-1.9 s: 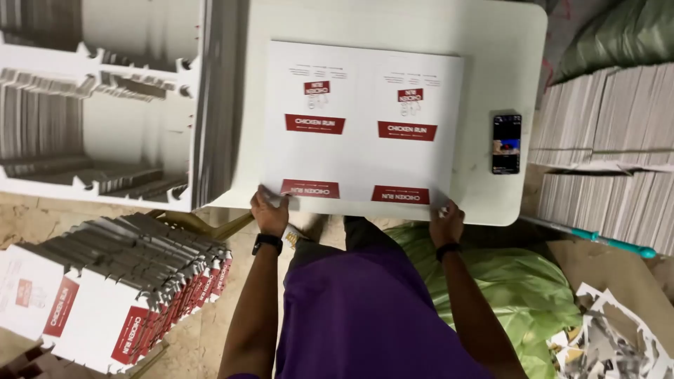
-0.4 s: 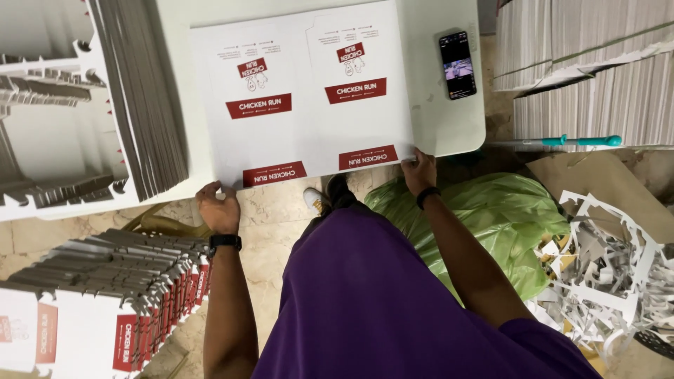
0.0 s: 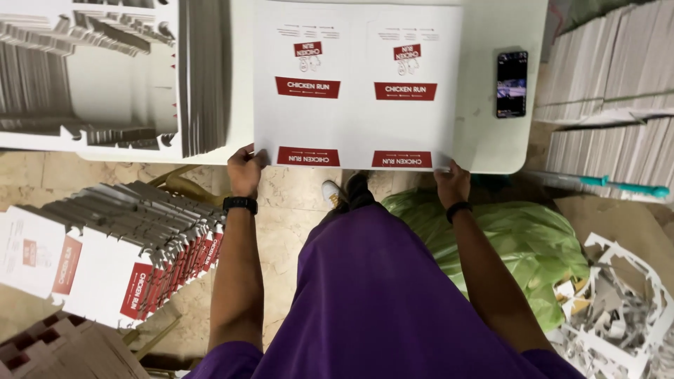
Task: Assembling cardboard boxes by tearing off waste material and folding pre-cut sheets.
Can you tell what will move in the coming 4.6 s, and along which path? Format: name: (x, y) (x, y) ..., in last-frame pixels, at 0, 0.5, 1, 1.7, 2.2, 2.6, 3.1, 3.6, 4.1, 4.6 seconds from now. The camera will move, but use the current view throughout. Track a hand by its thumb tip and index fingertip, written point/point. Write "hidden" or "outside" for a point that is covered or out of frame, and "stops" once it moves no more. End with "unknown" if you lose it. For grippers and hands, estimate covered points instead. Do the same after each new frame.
stack of printed pre-cut cardboard sheets: (356, 86) (357, 90) (358, 90) (358, 89) (366, 77) (372, 82) (379, 26) (376, 47) (343, 96) (335, 96)
left hand: (266, 152)/(260, 147) (271, 154)/(260, 148) (267, 143)/(264, 144) (283, 123)/(277, 123) (309, 89)/(300, 93) (283, 131)/(272, 122) (303, 112)/(291, 113) (277, 121)/(273, 122) (262, 136)/(235, 123) (357, 176)/(355, 181)
right hand: (432, 170)/(448, 161) (437, 172)/(454, 161) (438, 171)/(453, 162) (452, 159)/(456, 159) (462, 102)/(470, 105) (455, 76)/(456, 84) (486, 61)/(502, 51) (478, 68)/(496, 49) (418, 109)/(426, 117) (411, 115)/(422, 118)

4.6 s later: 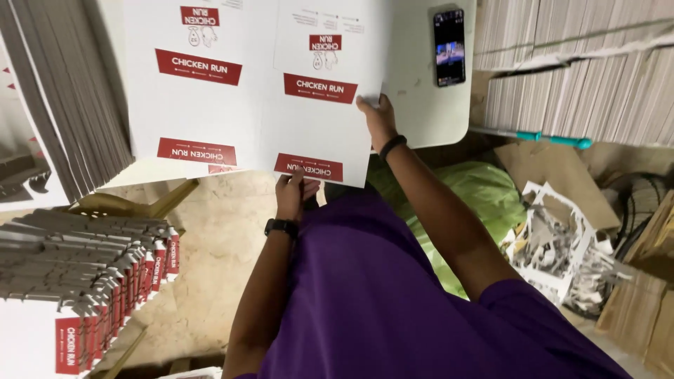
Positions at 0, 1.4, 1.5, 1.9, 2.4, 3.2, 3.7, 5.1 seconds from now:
stack of printed pre-cut cardboard sheets: (258, 79) (270, 85) (273, 87) (265, 83) (265, 76) (263, 62) (261, 59) (256, 53)
left hand: (301, 167)/(300, 171) (317, 175)/(315, 175) (310, 170)/(309, 174) (317, 165)/(308, 178) (307, 163)/(283, 169) (373, 52)/(310, 5) (370, 56)/(305, 9) outside
right hand: (348, 94)/(360, 94) (325, 149)/(300, 101) (326, 150)/(297, 100) (364, 88)/(367, 64) (371, 55)/(378, 64) (371, 53)/(382, 59) (370, 42)/(383, 45) outside

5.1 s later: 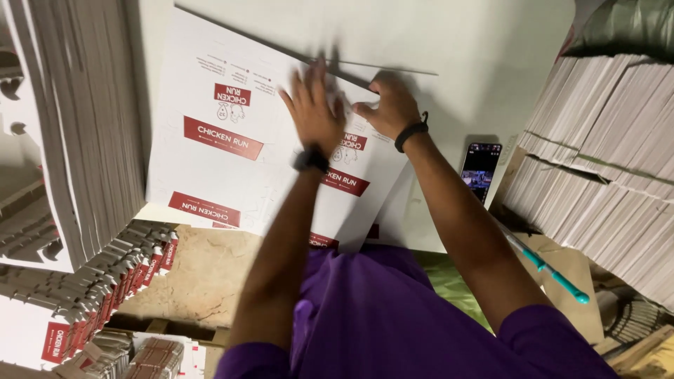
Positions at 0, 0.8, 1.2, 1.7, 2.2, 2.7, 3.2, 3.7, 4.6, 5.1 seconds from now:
left hand: (339, 97)/(319, 65) (329, 98)/(335, 98) (387, 165)/(374, 104) (388, 181)/(370, 117) (388, 182)/(374, 117) (388, 182)/(377, 115) (387, 180)/(377, 114) (368, 198)/(380, 117) stops
right hand: (355, 106)/(372, 95) (372, 93)/(372, 92) (382, 106)/(386, 96) (389, 120)/(379, 112) (391, 117)/(387, 113) (396, 123)/(392, 107) (399, 131)/(416, 117) (398, 151)/(401, 141) (404, 162)/(388, 181) (402, 194)/(392, 220)

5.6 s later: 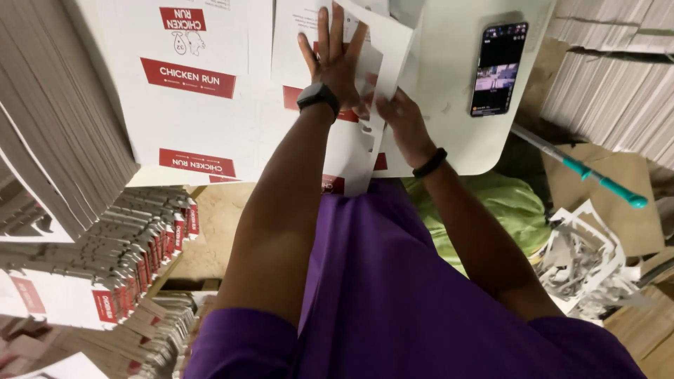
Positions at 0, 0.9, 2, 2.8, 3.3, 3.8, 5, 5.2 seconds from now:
stack of printed pre-cut cardboard sheets: (253, 86) (253, 83) (222, 87) (169, 73) (128, 143) (214, 89) (249, 117) (251, 111)
bunch of Chicken Run box blanks: hidden (330, 97) (319, 99) (320, 105) (315, 102) (316, 104) (331, 108) (330, 106)
left hand: (368, 117)/(359, 22) (354, 161)/(354, 99) (270, 27)/(250, 12) (226, 145)/(213, 143) (175, 178)/(180, 188) (222, 141)/(214, 146) (268, 177)/(275, 185) (279, 178)/(280, 187)
right hand: (375, 95)/(369, 78) (355, 166)/(343, 177) (267, 94)/(276, 118) (299, 93)/(304, 109) (265, 87)/(278, 123) (266, 97)/(277, 113) (278, 168)/(302, 173) (279, 168)/(300, 173)

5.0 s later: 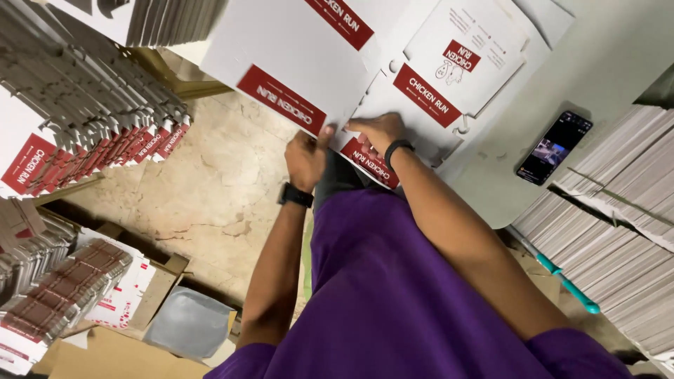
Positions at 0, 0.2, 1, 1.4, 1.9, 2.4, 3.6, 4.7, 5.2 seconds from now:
stack of printed pre-cut cardboard sheets: (358, 58) (360, 55) (372, 59) (372, 59) (374, 57) (376, 55) (340, 70) (366, 49) (386, 58)
bunch of Chicken Run box blanks: (427, 97) (425, 95) (423, 96) (422, 96) (424, 93) (425, 92) (393, 124) (422, 99) (410, 98)
left hand: (330, 125)/(321, 139) (334, 133)/(322, 145) (346, 142)/(335, 150) (346, 149)/(337, 146) (344, 151)/(335, 146) (334, 126)/(338, 154) (324, 175)/(331, 164) (366, 152)/(343, 148) (386, 192)/(436, 132)
right hand: (342, 123)/(355, 142) (341, 124)/(352, 141) (341, 142)/(362, 160) (337, 139)/(359, 156) (336, 133)/(359, 151) (334, 136)/(361, 151) (344, 146)/(354, 155) (398, 186)/(379, 190) (397, 184)/(372, 180)

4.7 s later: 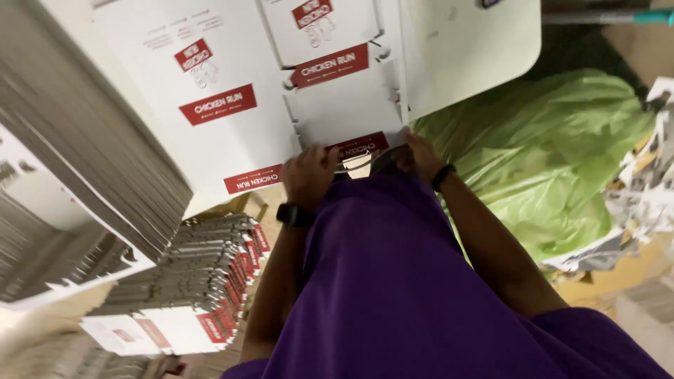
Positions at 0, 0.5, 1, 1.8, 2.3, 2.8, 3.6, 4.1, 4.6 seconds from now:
stack of printed pre-cut cardboard sheets: (263, 89) (270, 86) (271, 86) (270, 86) (272, 87) (274, 90) (270, 112) (253, 122) (261, 90)
bunch of Chicken Run box blanks: (332, 68) (328, 74) (326, 74) (326, 75) (328, 75) (326, 74) (331, 72) (390, 55) outside
left hand: (340, 150)/(322, 166) (393, 150)/(374, 71) (380, 140)/(373, 70) (371, 129)/(375, 71) (372, 135)/(376, 70) (387, 137)/(379, 81) (351, 181)/(343, 182) (344, 176)/(343, 172) (404, 141)/(396, 152)
right hand: (406, 127)/(401, 139) (400, 130)/(382, 145) (396, 135)/(385, 159) (388, 135)/(393, 156) (393, 137)/(394, 161) (405, 137)/(417, 167) (375, 146)/(374, 141) (453, 122)/(467, 110) outside

